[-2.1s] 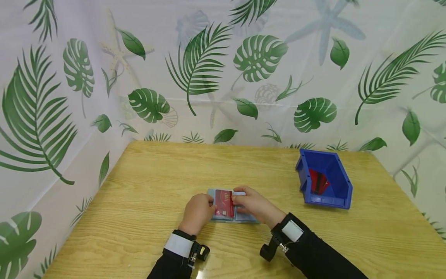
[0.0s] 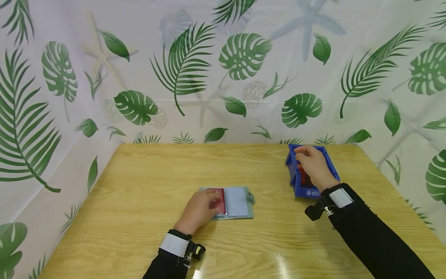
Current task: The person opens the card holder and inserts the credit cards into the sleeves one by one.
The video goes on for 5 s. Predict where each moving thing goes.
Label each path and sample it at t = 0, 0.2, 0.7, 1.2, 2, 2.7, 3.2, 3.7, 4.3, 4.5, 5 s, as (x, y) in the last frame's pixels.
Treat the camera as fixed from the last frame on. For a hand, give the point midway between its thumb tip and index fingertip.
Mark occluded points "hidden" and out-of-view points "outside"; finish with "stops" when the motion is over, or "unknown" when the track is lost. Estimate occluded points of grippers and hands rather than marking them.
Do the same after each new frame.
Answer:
red card with black stripe: hidden hidden hidden hidden (306, 159) (263, 169) (236, 185) (222, 190) (217, 196) stops
left hand: (227, 198) (226, 198) (226, 198) (225, 198) (225, 198) (232, 185) (231, 177) (223, 182) (218, 188) stops
right hand: (295, 151) (305, 156) (306, 168) (309, 165) (310, 152) (270, 164) (244, 178) (238, 185) (241, 201) stops

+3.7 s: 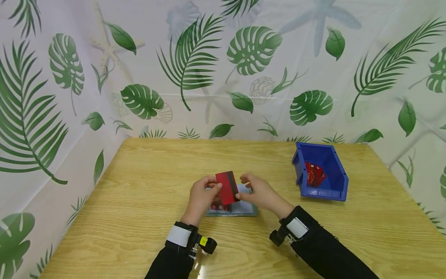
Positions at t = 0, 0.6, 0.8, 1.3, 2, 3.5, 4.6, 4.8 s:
red card with black stripe: (227, 188) (222, 193) (222, 194) (223, 195) (222, 196) (230, 199) (239, 197) (239, 197)
left hand: (228, 179) (223, 185) (223, 186) (224, 187) (222, 188) (231, 186) (244, 189) (244, 189)
right hand: (243, 183) (245, 199) stops

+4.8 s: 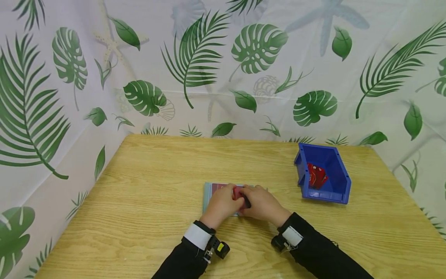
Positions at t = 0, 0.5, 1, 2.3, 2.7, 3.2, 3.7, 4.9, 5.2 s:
red card with black stripe: (240, 197) (241, 198) (241, 199) (241, 198) (240, 197) (236, 195) (229, 194) (221, 197) (221, 197)
left hand: (246, 189) (246, 190) (243, 191) (222, 190) (222, 190) (222, 191) (223, 192) (220, 195) (220, 195)
right hand: (244, 196) (243, 195) (244, 197) (243, 190) (241, 189) (238, 182) (231, 181) (242, 181) (276, 158)

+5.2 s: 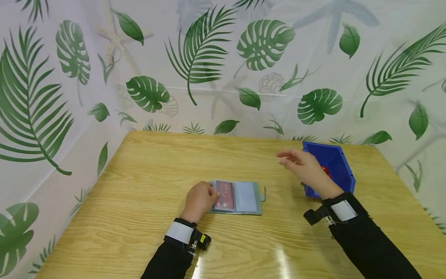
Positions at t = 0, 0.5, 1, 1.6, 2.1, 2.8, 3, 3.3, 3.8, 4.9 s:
red VIP card: hidden hidden hidden (316, 167) (318, 155) (264, 166) (253, 176) (244, 188) (242, 195) (241, 196)
right hand: (281, 157) (317, 162) (316, 165) (316, 162) (316, 148) (268, 159) (259, 169) (250, 179) (247, 185) (246, 185)

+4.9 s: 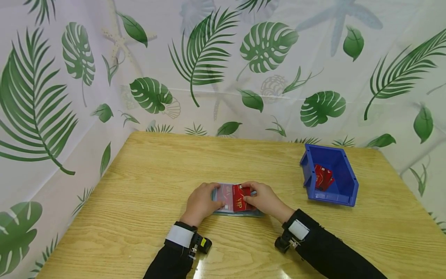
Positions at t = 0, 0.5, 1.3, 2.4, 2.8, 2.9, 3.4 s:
red VIP card: (242, 198) (240, 198) (237, 198) (231, 197) (227, 197) stops
right hand: (248, 187) (246, 187) (243, 185) (241, 185) stops

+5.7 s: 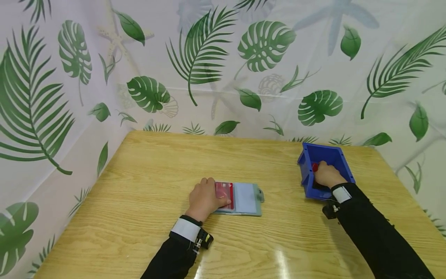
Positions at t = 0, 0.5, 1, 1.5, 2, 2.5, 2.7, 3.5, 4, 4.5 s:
red VIP card: hidden hidden hidden (319, 164) (318, 166) (322, 165) (332, 154) (249, 187) (230, 188) (227, 191)
left hand: (229, 189) (229, 189) (229, 189) (230, 190) (230, 191) (230, 191) (229, 189) (249, 179) (232, 181) (230, 185)

